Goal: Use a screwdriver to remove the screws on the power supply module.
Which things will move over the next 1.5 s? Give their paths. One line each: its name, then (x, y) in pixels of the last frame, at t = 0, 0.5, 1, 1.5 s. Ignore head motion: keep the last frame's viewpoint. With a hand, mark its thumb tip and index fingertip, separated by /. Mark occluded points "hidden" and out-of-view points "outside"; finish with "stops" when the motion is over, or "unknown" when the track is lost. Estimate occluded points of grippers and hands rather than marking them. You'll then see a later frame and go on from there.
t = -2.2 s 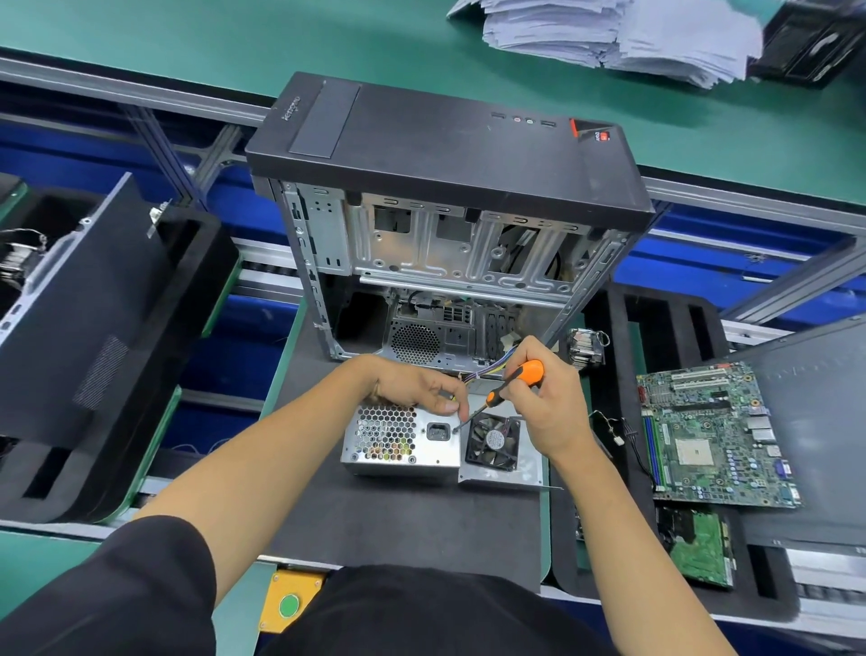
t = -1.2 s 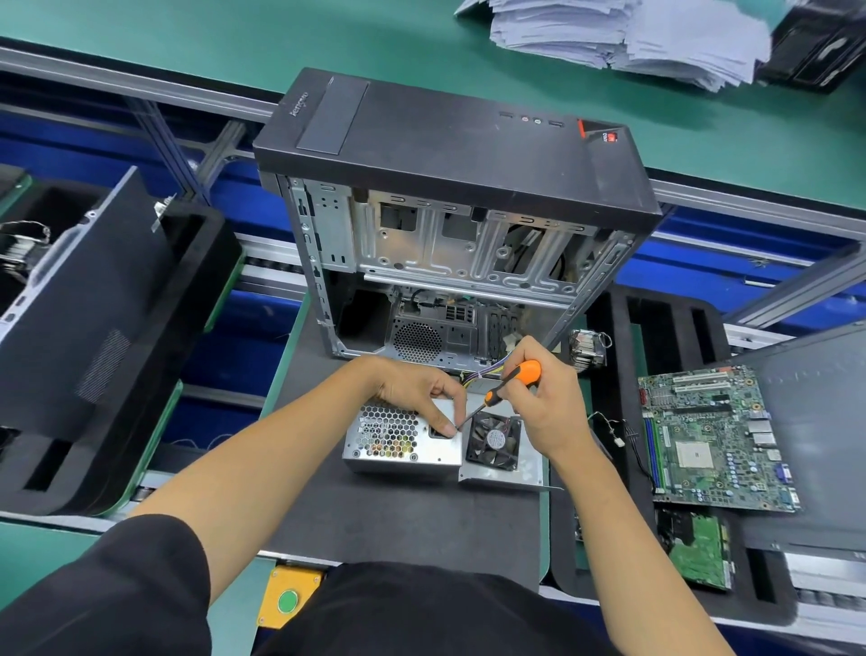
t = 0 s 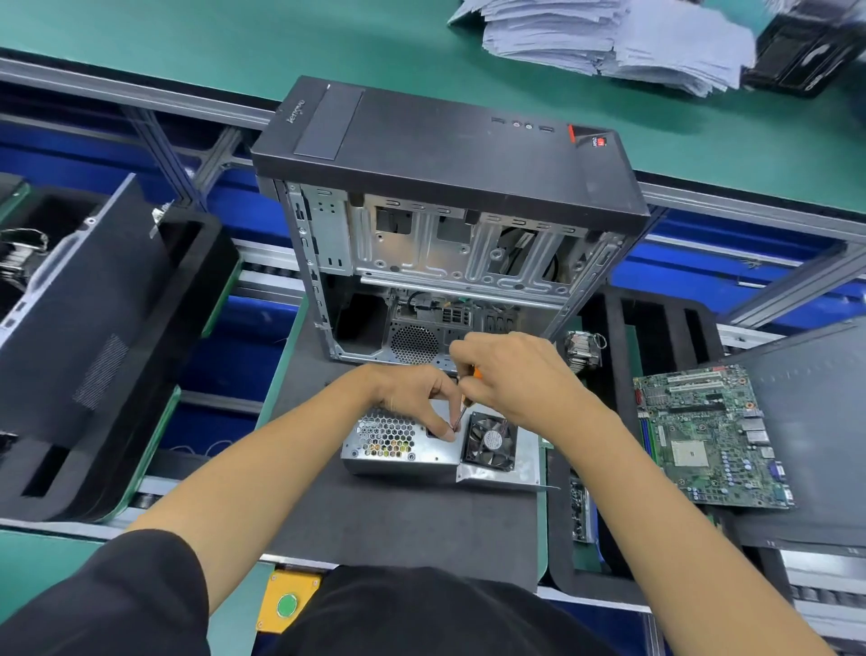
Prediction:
orange and black screwdriver: (476, 376) (469, 388) (463, 406) (457, 401)
right hand: (463, 379)/(471, 377) (469, 392)/(464, 375) (480, 399)/(457, 387) (462, 392)/(448, 385)

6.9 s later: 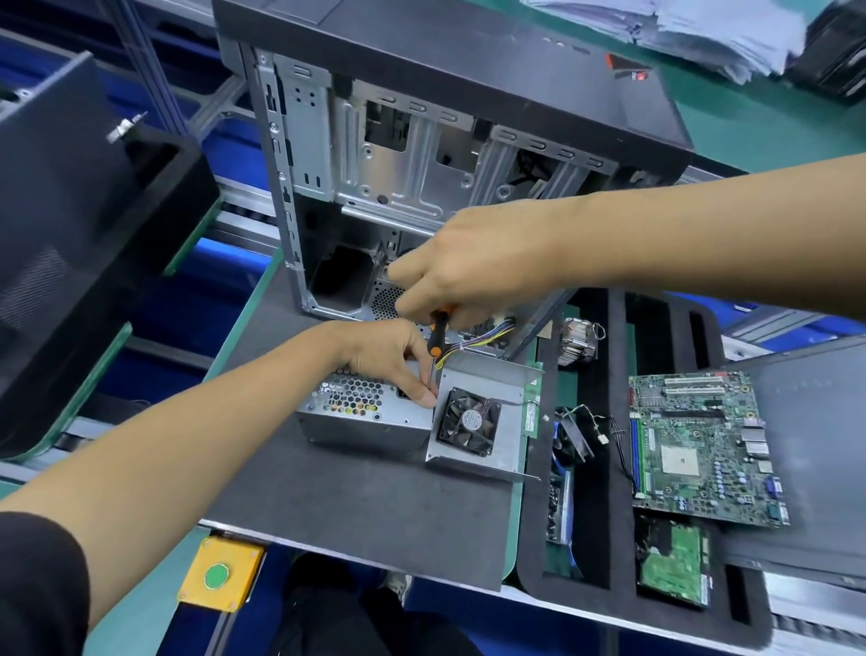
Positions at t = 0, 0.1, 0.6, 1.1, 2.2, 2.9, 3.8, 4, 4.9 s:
orange and black screwdriver: (438, 335) (447, 324) (457, 344) (437, 335) (447, 350) (441, 360) (443, 361) (443, 361) (437, 329)
left hand: (435, 399)/(428, 393) (434, 401)/(426, 393) (435, 398)/(428, 386) (435, 399)/(426, 388) (425, 394)/(423, 395) (431, 373)/(442, 360) (272, 346)/(282, 337) (280, 334)/(288, 329) (280, 344)/(288, 335)
right hand: (433, 307)/(421, 308) (457, 308)/(432, 303) (484, 333)/(444, 327) (440, 334)/(444, 310) (462, 340)/(440, 324) (471, 353)/(428, 347) (455, 362)/(445, 344) (448, 362)/(442, 344) (456, 330)/(444, 312)

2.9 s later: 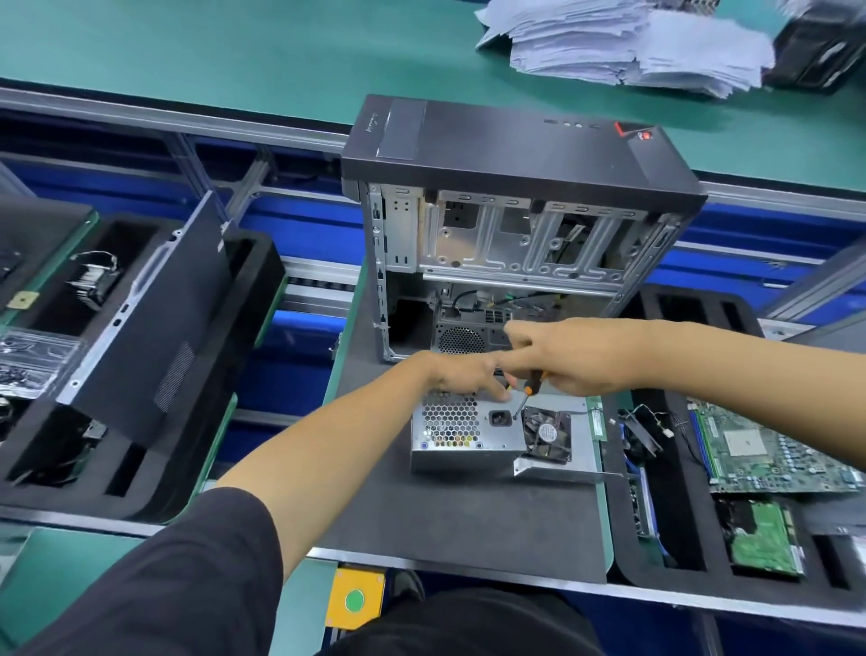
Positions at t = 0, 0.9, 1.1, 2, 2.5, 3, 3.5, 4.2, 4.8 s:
orange and black screwdriver: (533, 384) (535, 385) (536, 385) (531, 361) (520, 398) (526, 407) (529, 411) (547, 409) (547, 386)
left hand: (514, 396)/(518, 384) (368, 395)/(374, 386) (373, 383)/(377, 378) (373, 392)/(378, 383) (401, 422)/(398, 395) (433, 435)/(429, 420) (437, 430)/(433, 407) (449, 421)/(461, 397) (478, 418)/(480, 386)
right hand: (555, 375)/(522, 375) (543, 384)/(537, 371) (540, 385)/(533, 371) (544, 359)/(537, 348) (534, 409)/(535, 395) (543, 418)/(546, 406) (548, 423)/(549, 409) (556, 423)/(553, 403) (560, 390)/(554, 381)

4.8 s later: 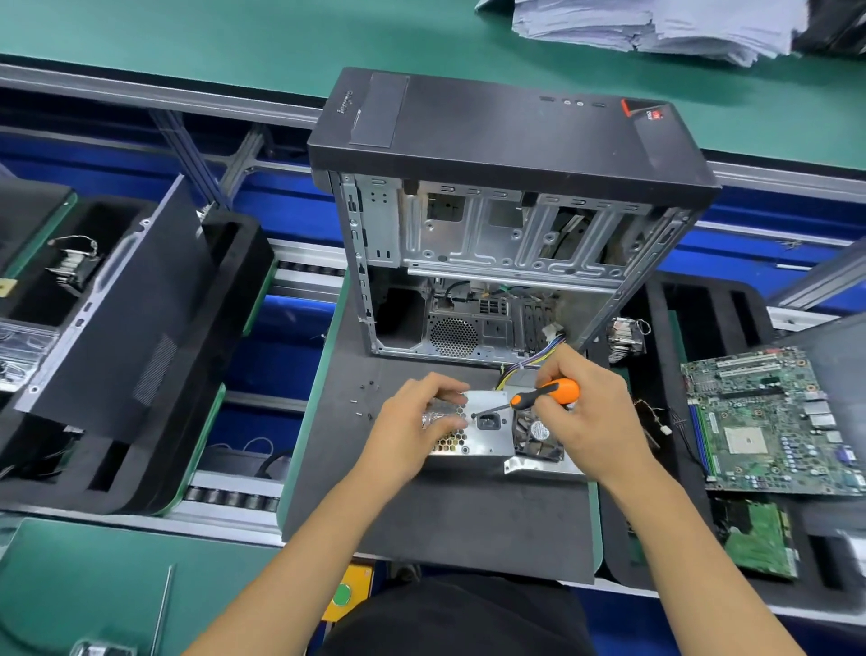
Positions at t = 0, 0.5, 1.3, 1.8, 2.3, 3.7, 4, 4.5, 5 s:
orange and black screwdriver: (533, 398) (529, 397) (513, 398) (511, 388) (505, 375) (487, 378) (477, 370) (487, 363) (483, 383)
left hand: (463, 422)/(466, 389) (477, 426)/(477, 398) (477, 427)/(479, 399) (471, 425)/(476, 394) (483, 444)/(478, 358) (485, 444)/(484, 392) (495, 413)/(476, 342) (502, 390)/(500, 354) (502, 373)/(484, 367)
right hand: (547, 402)/(540, 392) (539, 402)/(535, 390) (517, 404)/(523, 390) (503, 396)/(511, 385) (500, 383)/(509, 374) (488, 382)/(487, 365) (475, 377)/(480, 353) (517, 351)/(510, 363) (483, 382)/(488, 399)

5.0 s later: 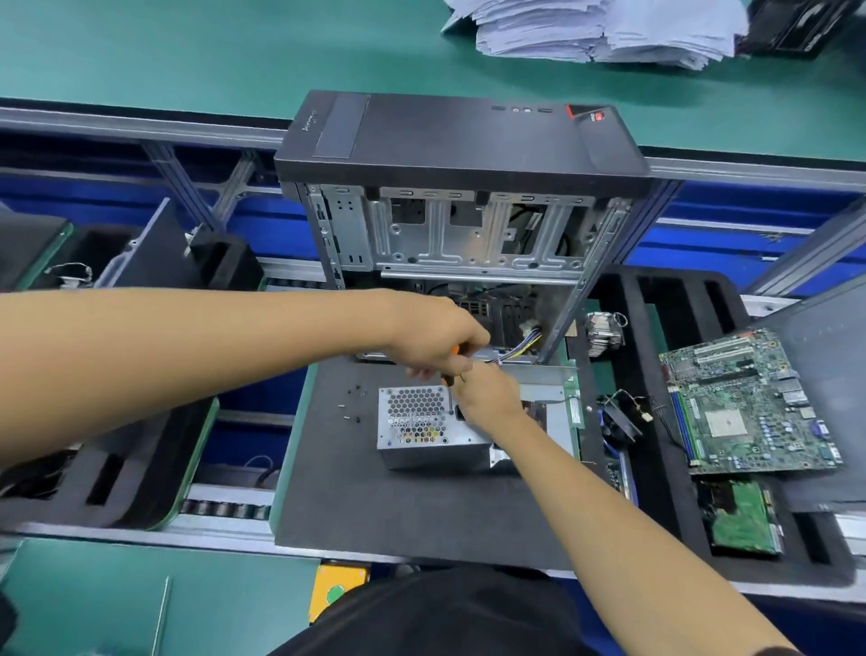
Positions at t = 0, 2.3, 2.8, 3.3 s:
orange and black screwdriver: (452, 372) hidden (458, 397) (457, 397)

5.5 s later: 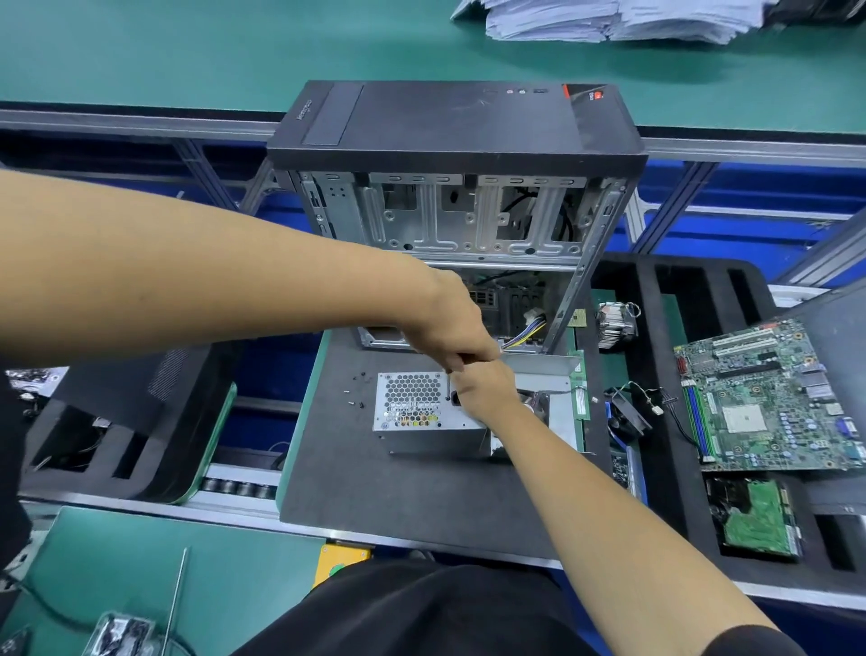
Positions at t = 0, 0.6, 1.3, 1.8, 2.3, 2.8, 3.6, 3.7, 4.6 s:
orange and black screwdriver: (449, 375) (448, 372) (449, 367) (449, 371) (454, 351) (468, 355) (442, 370) (443, 372) (446, 358)
left hand: (459, 359)/(456, 343) (466, 349)/(458, 336) (440, 338)/(444, 350) (453, 347)/(458, 352) (449, 362)/(473, 340) (458, 379)/(441, 326) (469, 411)/(454, 390) (470, 432)/(462, 387) (458, 391)/(446, 387)
right hand: (459, 368)/(462, 378) (461, 365)/(464, 383) (468, 378)/(460, 380) (469, 377)/(464, 378) (462, 352)/(465, 362) (471, 364)/(438, 321) (444, 352)/(423, 356) (432, 358)/(437, 345) (457, 349)/(414, 343)

